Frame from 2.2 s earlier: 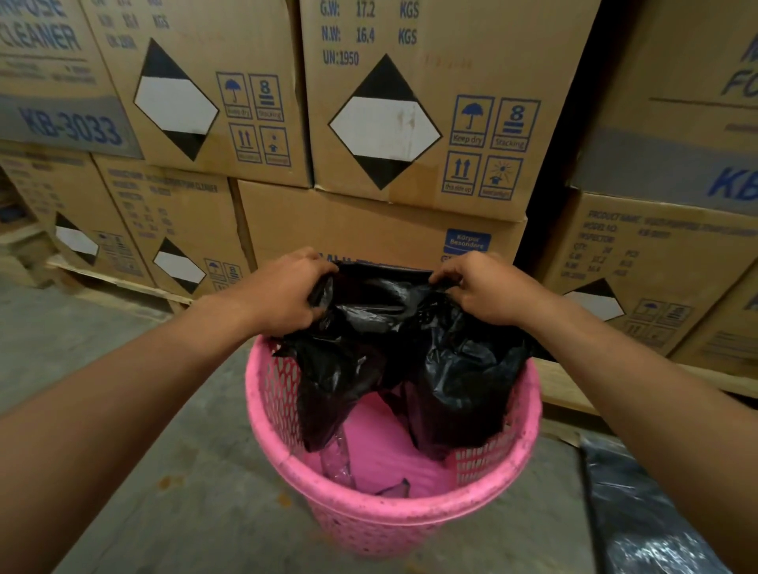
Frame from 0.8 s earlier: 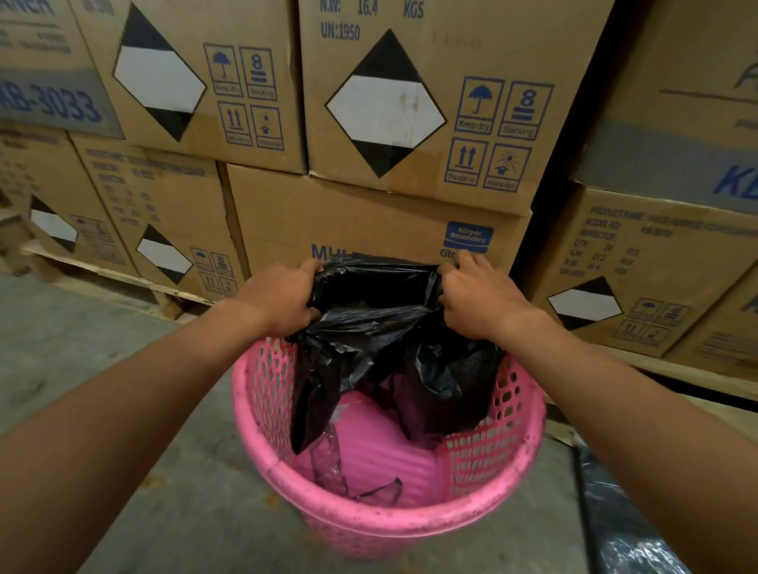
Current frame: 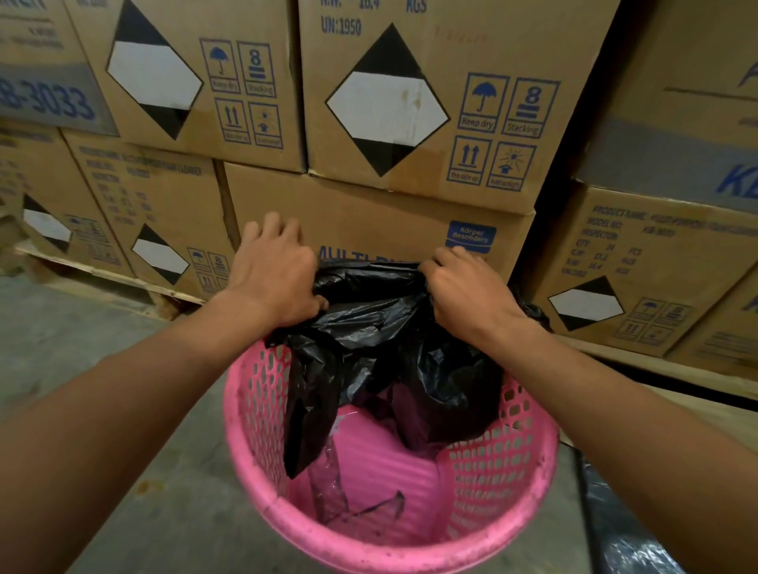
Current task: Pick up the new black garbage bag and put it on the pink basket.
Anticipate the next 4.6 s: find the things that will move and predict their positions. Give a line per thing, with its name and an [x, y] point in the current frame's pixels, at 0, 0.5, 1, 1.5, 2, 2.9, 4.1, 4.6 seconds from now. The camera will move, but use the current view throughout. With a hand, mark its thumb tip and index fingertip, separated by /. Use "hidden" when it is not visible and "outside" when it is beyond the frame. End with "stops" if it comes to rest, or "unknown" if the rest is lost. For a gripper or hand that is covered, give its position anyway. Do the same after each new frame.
pink plastic basket: [388, 459] [387, 461] [383, 461] [387, 452] [391, 449] [392, 449] [402, 448] [402, 451]
left hand: [330, 301]/[306, 262] [335, 296]/[353, 289] [328, 296]/[342, 274] [314, 317]/[316, 279] [283, 371]/[288, 313] [275, 343]/[292, 314] [265, 350]/[238, 312] [270, 337]/[248, 337]
right hand: [440, 288]/[428, 272] [440, 312]/[423, 270] [452, 326]/[448, 280] [466, 348]/[467, 286] [478, 392]/[478, 303] [369, 308]/[361, 271] [300, 303]/[315, 286] [302, 297]/[309, 288]

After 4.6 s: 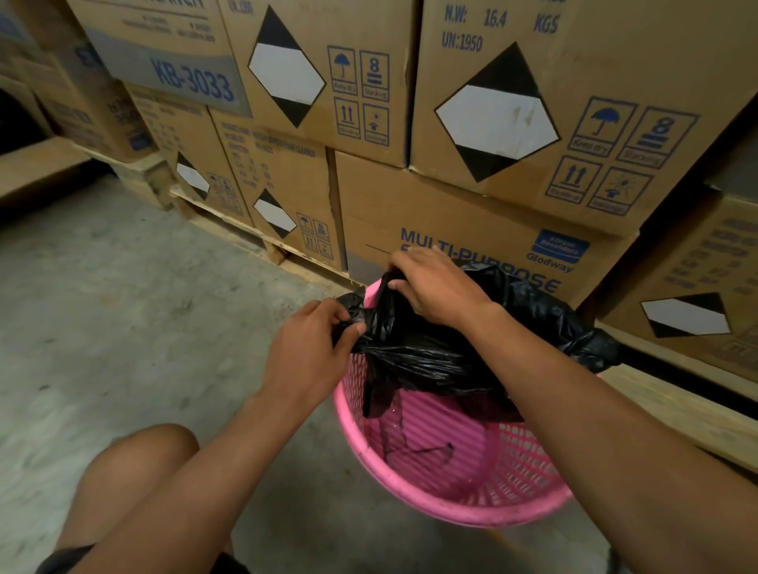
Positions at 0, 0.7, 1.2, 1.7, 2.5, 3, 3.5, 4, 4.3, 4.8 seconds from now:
black garbage bag: [448, 346] [438, 347] [449, 347] [452, 351] [462, 340] [460, 348] [463, 366] [462, 373] [462, 371] [463, 391]
pink plastic basket: [456, 428] [455, 434] [459, 434] [454, 430] [443, 423] [451, 428] [458, 443] [462, 454] [461, 453] [460, 474]
left hand: [364, 322]/[347, 318] [351, 360]/[343, 359] [359, 355]/[352, 324] [413, 288]/[420, 248] [415, 281]/[435, 252] [399, 348]/[392, 292] [399, 420]/[362, 308] [399, 415]/[360, 319] [404, 437]/[359, 320] [404, 474]/[388, 354]
right hand: [390, 284]/[396, 275] [377, 281]/[378, 278] [386, 301]/[382, 273] [468, 290]/[463, 247] [548, 352]/[556, 295] [552, 379]/[560, 331] [542, 453]/[579, 341] [546, 441]/[575, 348] [549, 471]/[570, 354] [563, 495]/[535, 419]

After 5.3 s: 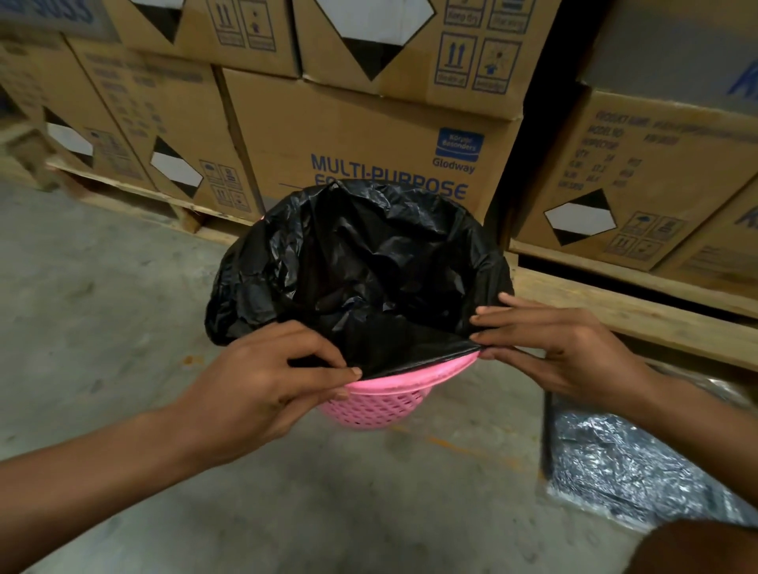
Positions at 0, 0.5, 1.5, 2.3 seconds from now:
pink plastic basket: [381, 361] [381, 361] [371, 373] [367, 366]
left hand: [346, 388]/[359, 371] [348, 395]/[351, 388] [290, 319]/[218, 270] [274, 286]/[249, 255]
right hand: [485, 355]/[471, 333] [487, 366]/[475, 359] [483, 367]/[497, 252] [483, 328]/[492, 234]

